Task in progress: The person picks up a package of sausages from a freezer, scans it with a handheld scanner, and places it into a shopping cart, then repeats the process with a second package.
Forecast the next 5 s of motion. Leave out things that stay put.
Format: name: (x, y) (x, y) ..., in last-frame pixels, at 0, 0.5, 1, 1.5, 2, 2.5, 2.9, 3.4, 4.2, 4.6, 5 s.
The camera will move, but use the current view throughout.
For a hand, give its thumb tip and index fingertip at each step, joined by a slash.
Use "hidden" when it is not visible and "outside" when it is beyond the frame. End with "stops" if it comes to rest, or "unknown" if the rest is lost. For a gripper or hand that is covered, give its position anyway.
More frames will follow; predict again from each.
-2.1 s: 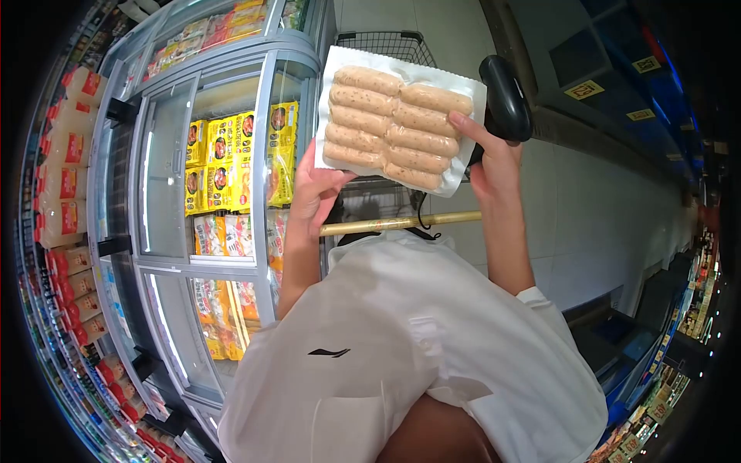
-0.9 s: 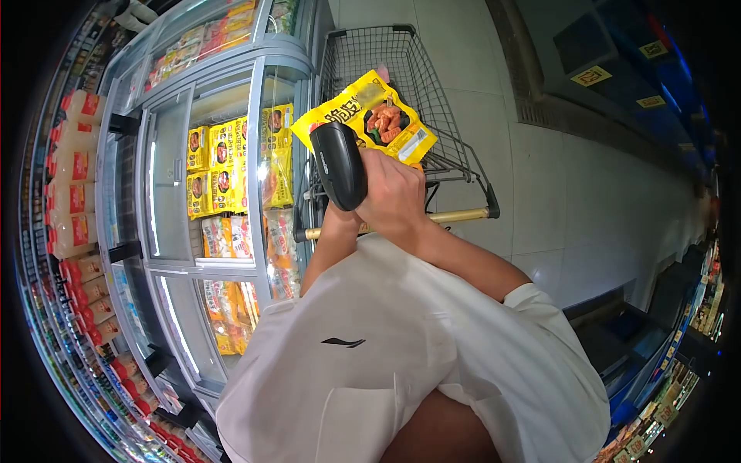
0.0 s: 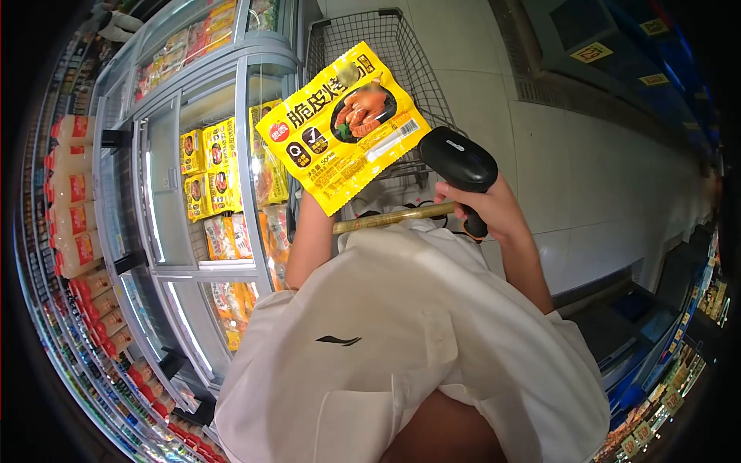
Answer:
yellow sausage package: (342, 126) (374, 149) (351, 160) (217, 165) (237, 138) (218, 144) stops
yellow sausage package: hidden hidden hidden (385, 117) (385, 117) (385, 117) (385, 117) (387, 120) (437, 127) (443, 133) (452, 124)
black handheld barcode scanner: (460, 163) (469, 128) (411, 120) (348, 125) (343, 128) (358, 129) (404, 139) (478, 176) (538, 135) (534, 138) (547, 133)
left hand: (341, 93)/(362, 90) (337, 109)/(358, 102) (294, 173)/(309, 165) (199, 178)/(196, 177) (254, 142)/(253, 151) (241, 117)/(246, 118) (357, 92)/(358, 93) (385, 121)/(377, 108) (430, 80)/(426, 92) (440, 77)/(435, 94) (427, 90)/(419, 86)
right hand: (441, 189)/(440, 168) (440, 158)/(445, 130) (386, 156)/(399, 122) (335, 150)/(346, 140) (331, 156)/(340, 147) (341, 151)/(350, 150) (384, 153)/(394, 153) (456, 188)/(461, 179) (516, 154)/(521, 137) (501, 160)/(511, 131) (499, 154)/(515, 139)

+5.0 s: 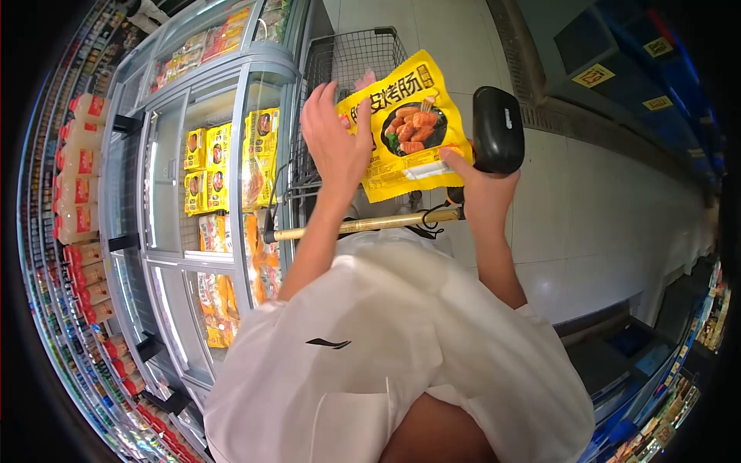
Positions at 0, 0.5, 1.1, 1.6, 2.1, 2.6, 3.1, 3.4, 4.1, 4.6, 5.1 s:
yellow sausage package: (402, 127) (375, 148) (377, 144) (385, 125) (373, 112) (337, 111) (197, 160) (212, 145) (230, 139) stops
black handheld barcode scanner: (497, 132) (335, 191) (398, 175) (494, 133) (453, 150) (427, 132) (339, 135) (323, 143) (319, 139) (358, 149) (448, 183)
left hand: (374, 94)/(372, 92) (340, 141)/(369, 141) (371, 115)/(391, 109) (379, 96)/(380, 106) (381, 87)/(372, 89) (341, 88)/(332, 87) (191, 159)/(193, 161) (211, 143)/(207, 151) (236, 143)/(223, 140) (279, 114)/(283, 118) (375, 133)/(367, 121)
right hand: (443, 154)/(463, 140) (353, 204)/(357, 191) (398, 183)/(407, 161) (460, 138)/(467, 130) (439, 170)/(443, 170) (409, 149)/(416, 152) (326, 152)/(336, 153) (311, 159)/(321, 160) (309, 154)/(316, 156) (342, 163)/(348, 168) (432, 192)/(430, 190)

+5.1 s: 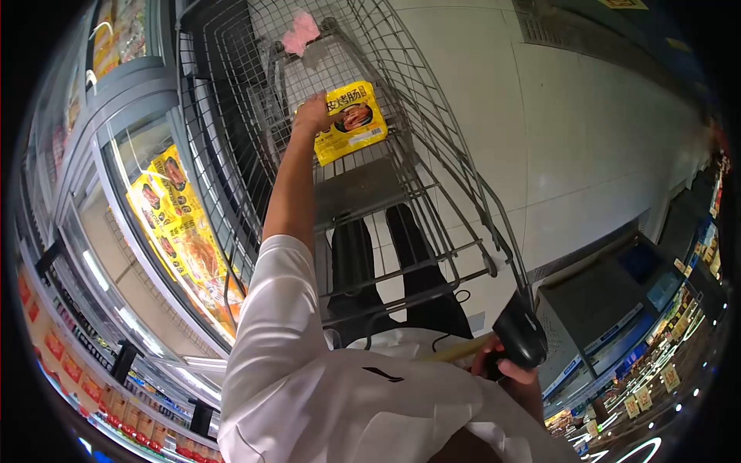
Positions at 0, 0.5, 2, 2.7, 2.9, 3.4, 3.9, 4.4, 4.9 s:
yellow sausage package: (344, 120) (344, 124) outside outside outside (152, 342) (132, 249) (126, 220) (118, 227)
black handheld barcode scanner: (520, 332) (540, 325) outside (556, 450) (553, 428) (318, 435) (273, 351) (251, 317) (248, 319)
left hand: (341, 118)/(323, 97) (340, 136)/(332, 106) outside outside (285, 462)/(248, 419) (160, 336)/(161, 324) (145, 246)/(141, 244) (135, 213)/(125, 214) (158, 188)/(138, 183)
right hand: (496, 367)/(489, 344) (525, 355)/(516, 330) outside/(516, 462) outside/(522, 452) (515, 445)/(522, 427) (313, 436)/(327, 427) (274, 362)/(284, 357) (257, 332)/(262, 326) (254, 332)/(258, 328)

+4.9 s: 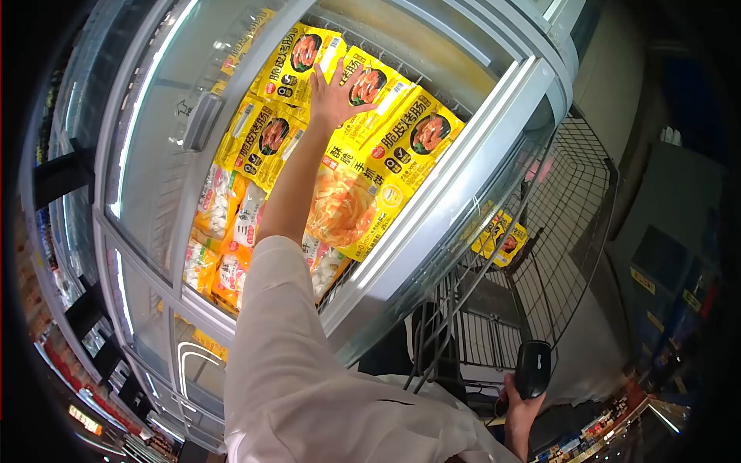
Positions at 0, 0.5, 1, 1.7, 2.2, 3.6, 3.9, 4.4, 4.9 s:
yellow sausage package: (500, 237) (500, 237) (500, 237) (500, 237) (500, 237) (503, 242) (513, 262) (591, 439) (586, 450)
black handheld barcode scanner: (533, 369) (539, 373) (539, 374) (538, 374) (550, 392) (545, 410) (537, 430) (544, 462) (564, 462)
left hand: (372, 102)/(360, 64) (313, 100)/(324, 78) (367, 110)/(346, 84) (321, 80)/(319, 55) (421, 161)/(432, 147) (497, 238)/(500, 221) (508, 261)/(510, 250) (607, 437)/(600, 424) (603, 448)/(596, 435)
right hand: (510, 376)/(519, 375) (515, 381)/(525, 378) (515, 382)/(523, 380) (515, 382)/(522, 381) (528, 402)/(536, 398) (536, 415)/(528, 411) (526, 435)/(526, 430) outside/(533, 462) outside

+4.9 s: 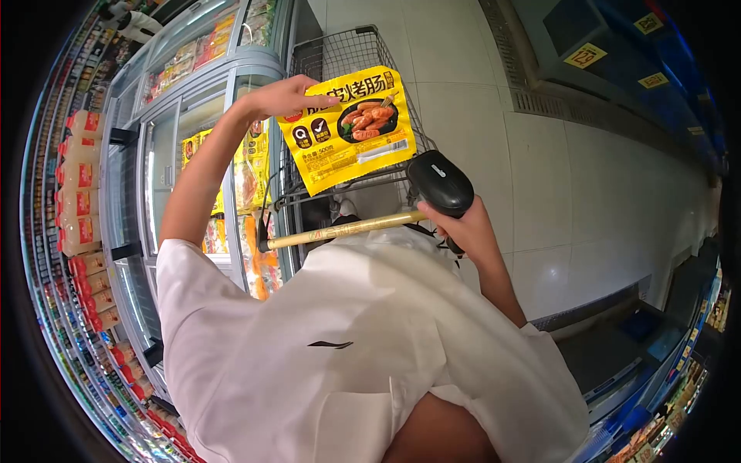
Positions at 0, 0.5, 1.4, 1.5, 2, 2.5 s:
yellow sausage package: (348, 127) (350, 130) (247, 182) (218, 198) (203, 203) (211, 186)
black handheld barcode scanner: (440, 185) (441, 188) (370, 155) (349, 153) (313, 158) (298, 153)
left hand: (340, 103)/(331, 112) (336, 101)/(327, 111) (247, 205)/(246, 189) (220, 214)/(222, 206) (204, 208)/(201, 209) (218, 196)/(210, 200)
right hand: (422, 209)/(431, 208) (424, 209)/(431, 207) (357, 174)/(366, 168) (336, 169)/(346, 164) (307, 175)/(315, 173) (294, 169)/(300, 166)

